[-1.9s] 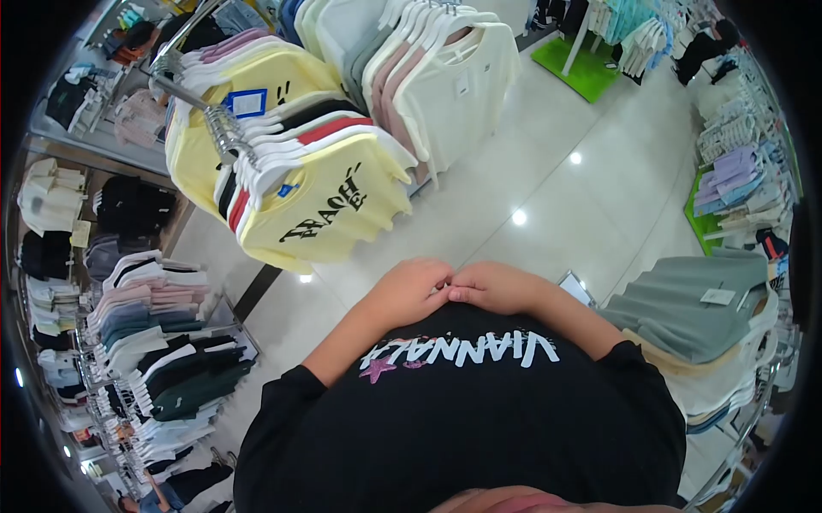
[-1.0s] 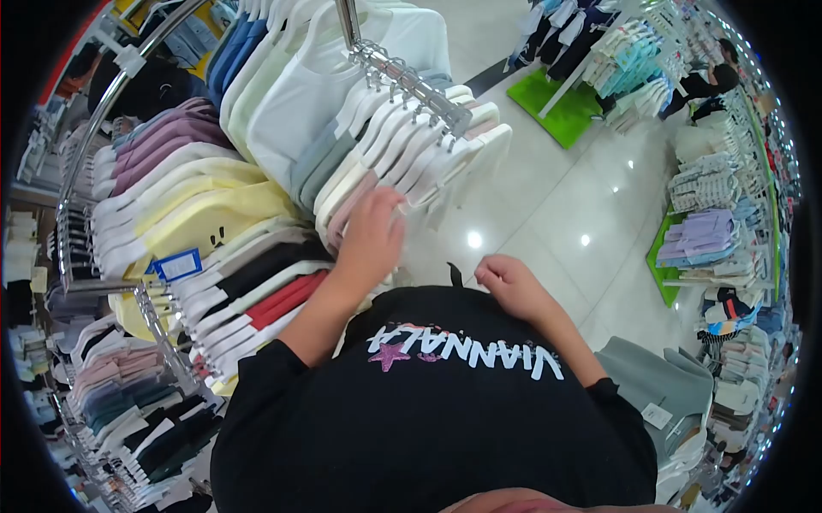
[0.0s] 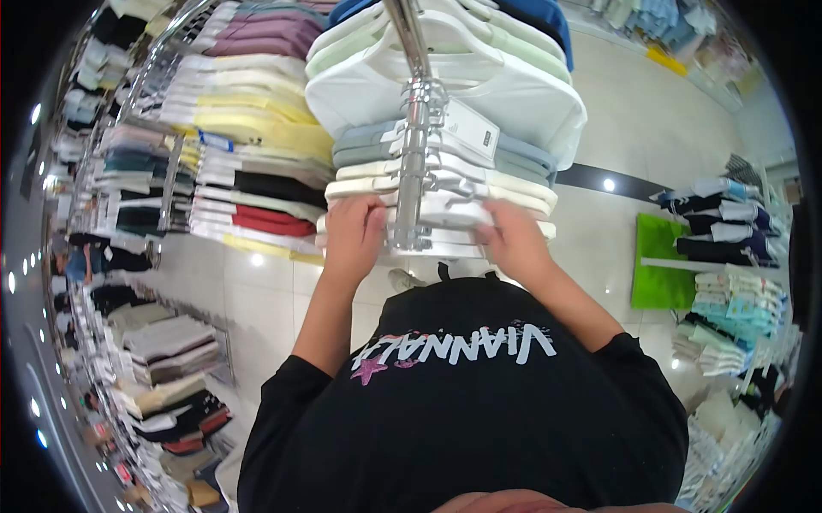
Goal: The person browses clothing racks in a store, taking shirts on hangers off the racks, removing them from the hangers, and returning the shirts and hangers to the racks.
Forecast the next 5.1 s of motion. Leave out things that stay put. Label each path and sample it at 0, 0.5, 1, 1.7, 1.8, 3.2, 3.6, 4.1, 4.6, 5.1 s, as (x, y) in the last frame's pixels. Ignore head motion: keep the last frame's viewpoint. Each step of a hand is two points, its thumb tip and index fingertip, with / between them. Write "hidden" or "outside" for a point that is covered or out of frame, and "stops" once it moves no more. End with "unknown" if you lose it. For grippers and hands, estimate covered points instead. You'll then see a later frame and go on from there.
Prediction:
cream T-shirt on white hanger: (462, 205) (535, 252) (545, 366) (368, 388) (357, 391) (354, 384) (396, 400) (567, 342) (613, 279) (481, 219)
left hand: (381, 213)/(380, 206) (411, 272)/(396, 228) (384, 343)/(386, 314) (351, 380)/(348, 366) (343, 383)/(338, 372) (312, 390)/(311, 377) (368, 398)/(364, 386) (489, 308)/(504, 276) (489, 278)/(491, 252) (466, 310)/(474, 298)
right hand: (482, 230)/(484, 209) (579, 285)/(589, 275) (556, 393)/(570, 384) (401, 406)/(404, 394) (391, 406)/(392, 397) (360, 420)/(357, 413) (445, 402)/(453, 393) (611, 369)/(622, 367) (654, 306)/(665, 302) (499, 245)/(510, 227)

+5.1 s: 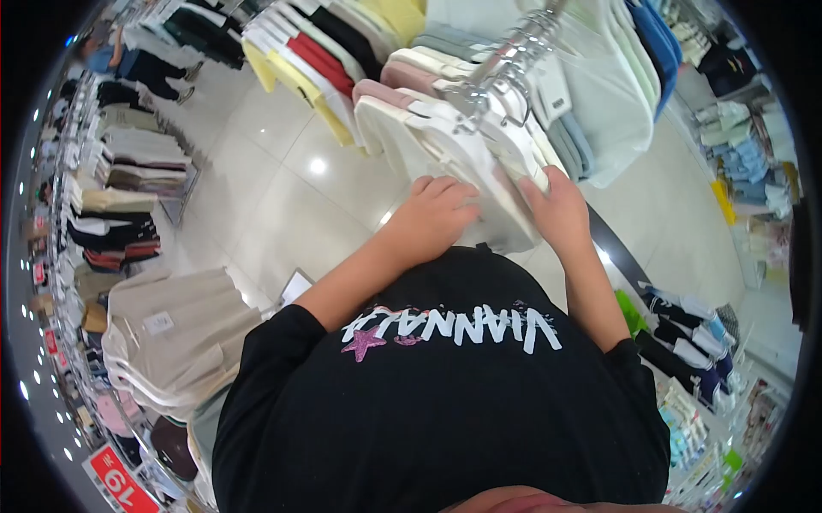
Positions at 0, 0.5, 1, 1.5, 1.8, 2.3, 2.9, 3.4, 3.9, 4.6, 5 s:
cream T-shirt on white hanger: (520, 151) (456, 104) hidden hidden hidden hidden hidden hidden hidden hidden hidden
left hand: (458, 222)/(473, 213) (344, 225)/(350, 215) (213, 243)/(218, 240) (168, 215)/(171, 223) (155, 179)/(156, 185) (136, 188)/(139, 191) (112, 245)/(114, 249) (109, 271)/(112, 275) (96, 270)/(99, 272) (104, 324)/(108, 326) (117, 354)/(120, 354)
right hand: (525, 181)/(539, 178) (501, 156)/(516, 147) (235, 224)/(243, 219) (171, 210)/(177, 187) (153, 181)/(156, 159) (136, 190)/(141, 175) (114, 245)/(113, 236) (109, 270)/(111, 267) (98, 268)/(100, 265) (103, 321)/(105, 318) (115, 354)/(115, 350)

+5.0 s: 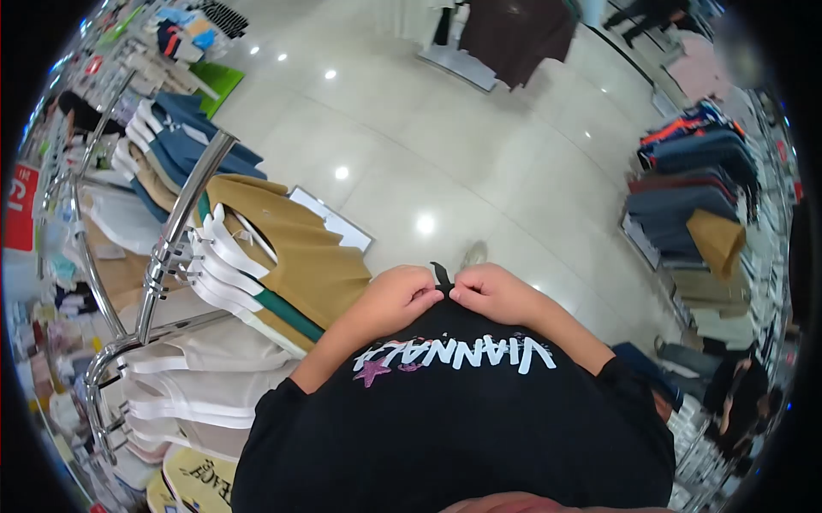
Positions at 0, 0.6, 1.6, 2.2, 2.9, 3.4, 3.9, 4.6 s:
left hand: (439, 297)/(425, 296) (502, 123)/(487, 128) outside outside outside outside outside outside
right hand: (453, 294)/(472, 298) (523, 129)/(531, 122) outside outside outside outside outside outside

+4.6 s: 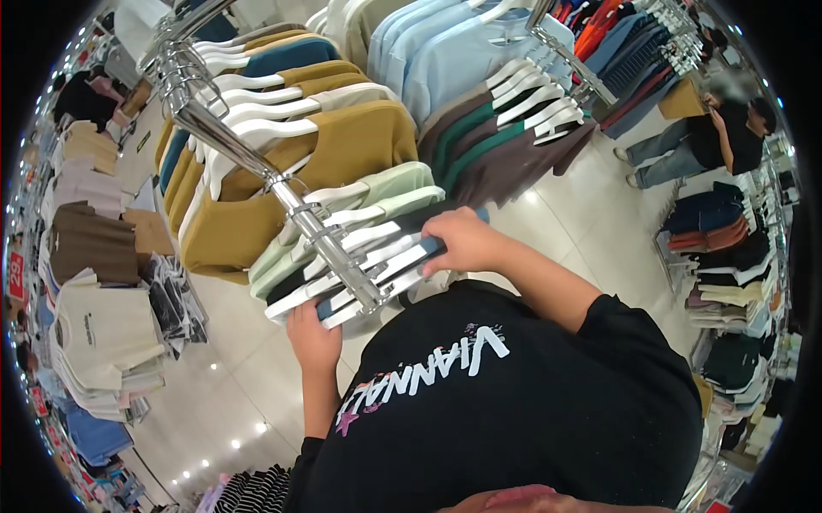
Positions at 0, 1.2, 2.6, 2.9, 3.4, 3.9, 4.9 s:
teal blue T-shirt: (417, 254) (567, 243) (561, 204) (563, 208) (559, 213) (560, 268) (517, 284)
white plastic hanger: (383, 273) (617, 211) (571, 163) (573, 166) (570, 179) (610, 246) (659, 141)
left hand: (332, 317)/(318, 297) (577, 249)/(578, 224) (594, 246)/(583, 243) (599, 249)/(588, 243) (599, 263)/(586, 263) (603, 279)/(593, 281) (551, 312)/(548, 306)
right hand: (427, 271)/(430, 242) (637, 219)/(636, 217) (638, 224)/(636, 225) (644, 215)/(636, 212) (638, 215)/(632, 217) (634, 253)/(629, 236) (671, 155)/(660, 154)

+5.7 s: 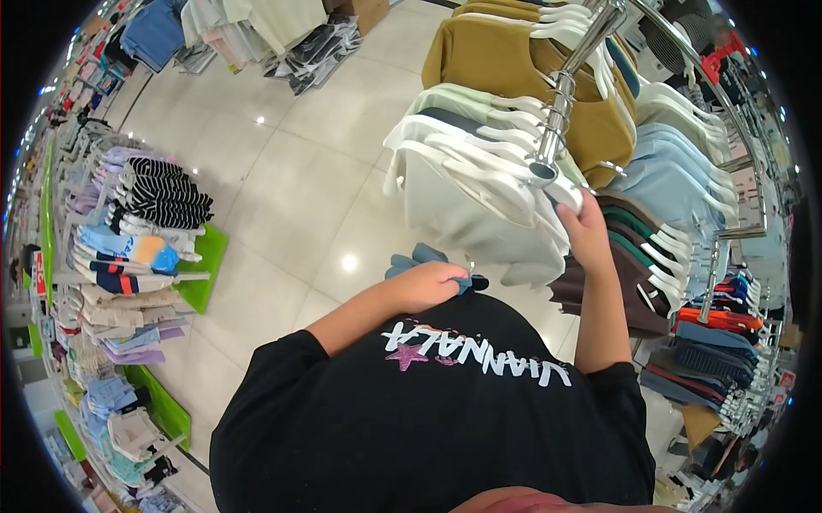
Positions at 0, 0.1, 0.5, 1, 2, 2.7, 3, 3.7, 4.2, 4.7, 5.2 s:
teal blue T-shirt: (430, 260) (423, 251) (454, 232) (527, 267) (558, 354) (531, 406) (547, 428) (565, 404) outside outside (573, 437)
white plastic hanger: (533, 186) (522, 183) (516, 193) stops
left hand: (455, 286)/(462, 286) (447, 282)/(456, 282) (465, 239)/(471, 235) (518, 265)/(534, 261) (534, 312)/(546, 312) (482, 370)/(483, 364) (500, 402)/(500, 397) (522, 359)/(531, 351) outside outside (570, 444)/(568, 441)
right hand: (561, 203)/(562, 190) (541, 194)/(541, 179) (540, 228)/(538, 230) (544, 277)/(532, 280) (578, 383)/(574, 385) (564, 440)/(566, 438) (590, 432)/(597, 435) (619, 413)/(621, 409) outside outside (589, 422)/(578, 417)

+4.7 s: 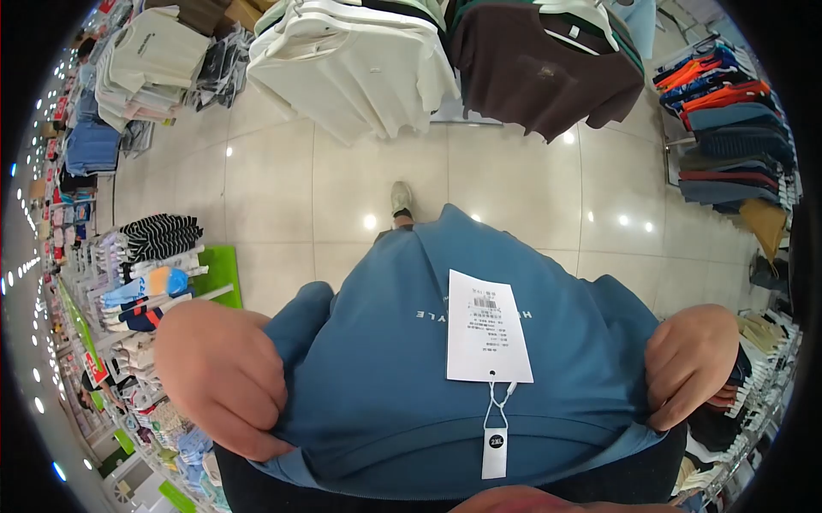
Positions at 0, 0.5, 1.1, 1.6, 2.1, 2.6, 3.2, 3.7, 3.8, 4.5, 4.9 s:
teal blue T-shirt: (450, 359) (513, 179) (487, 218) (470, 167) (361, 90) (274, 73) (270, 66) (344, 66) (363, 67) (364, 129) (428, 145)
white plastic hanger: (315, 26) (315, 26) (315, 26) (315, 26) (315, 26) (309, 28) (329, 24) (494, 85) (496, 110) (507, 135) (478, 59)
left hand: (259, 437)/(273, 439) (494, 178)/(489, 176) (460, 184)/(473, 157) (411, 131)/(409, 118) (314, 86)/(314, 80) (271, 90)/(272, 84) (257, 63)/(255, 57) (331, 42)/(327, 45) (356, 43)/(350, 47) (462, 140)/(450, 130) (441, 76)/(421, 67)
right hand: (670, 413)/(654, 422) (531, 152)/(517, 159) (511, 216)/(496, 218) (527, 178)/(517, 172) (462, 103)/(455, 96) (325, 11)/(329, 4) (343, 15)/(345, 5) (557, 96)/(563, 92) (563, 122)/(568, 118) (505, 139)/(514, 129) (456, 158)/(444, 119)

